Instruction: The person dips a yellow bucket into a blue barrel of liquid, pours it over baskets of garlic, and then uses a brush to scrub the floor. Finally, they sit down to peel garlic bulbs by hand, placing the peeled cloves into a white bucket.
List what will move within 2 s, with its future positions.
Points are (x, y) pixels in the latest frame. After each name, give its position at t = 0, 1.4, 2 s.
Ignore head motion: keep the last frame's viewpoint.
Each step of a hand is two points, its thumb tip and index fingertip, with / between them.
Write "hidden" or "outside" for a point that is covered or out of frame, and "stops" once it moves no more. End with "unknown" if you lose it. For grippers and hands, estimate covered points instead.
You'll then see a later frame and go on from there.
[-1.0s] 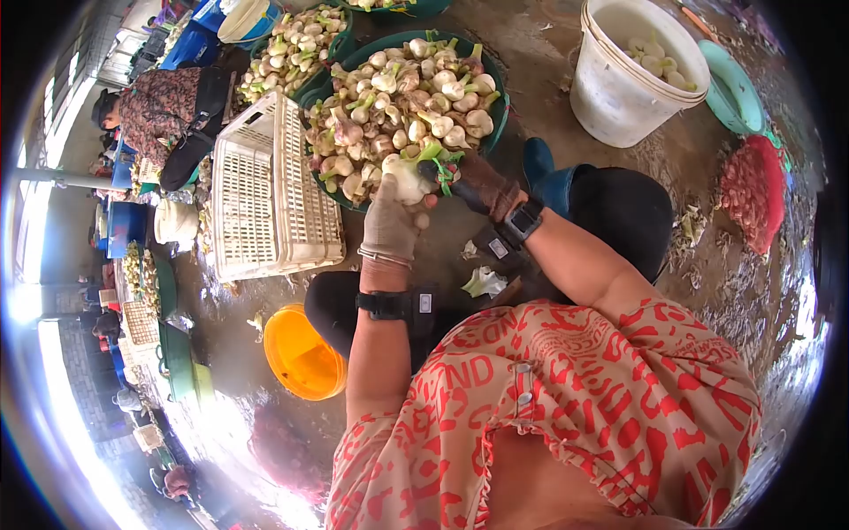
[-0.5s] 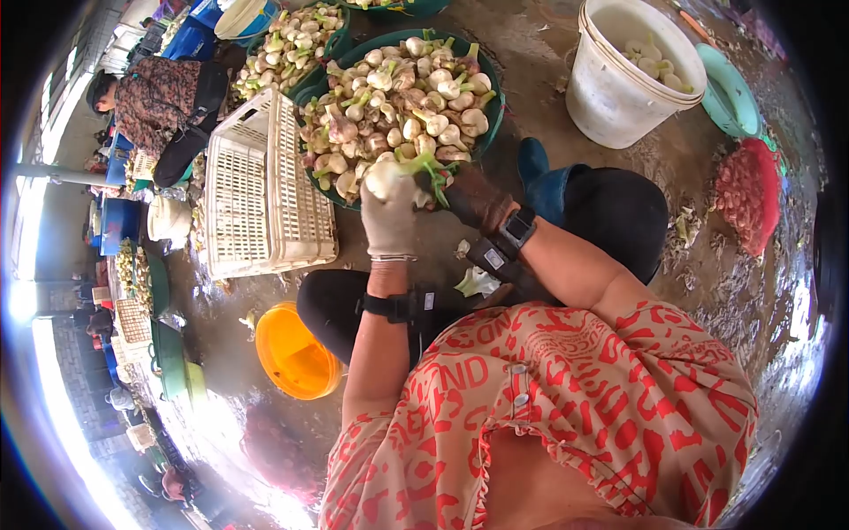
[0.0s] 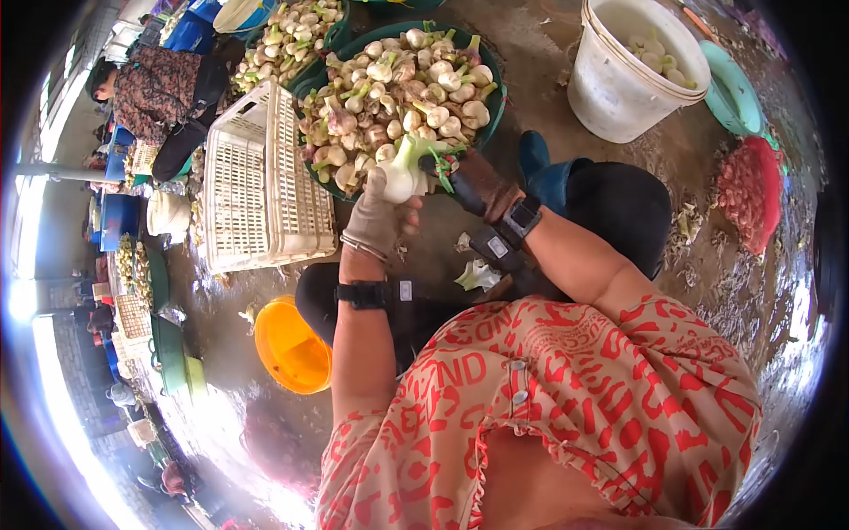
white garlic bulb: (398, 180) (240, 165) hidden
small knife with green wrapping: (443, 167) hidden (442, 144)
left hand: (384, 168)/(408, 179) (238, 186)/(259, 161) (425, 177)/(398, 136)
right hand: (427, 162)/(420, 156) (415, 169)/(413, 157) (424, 141)/(427, 139)

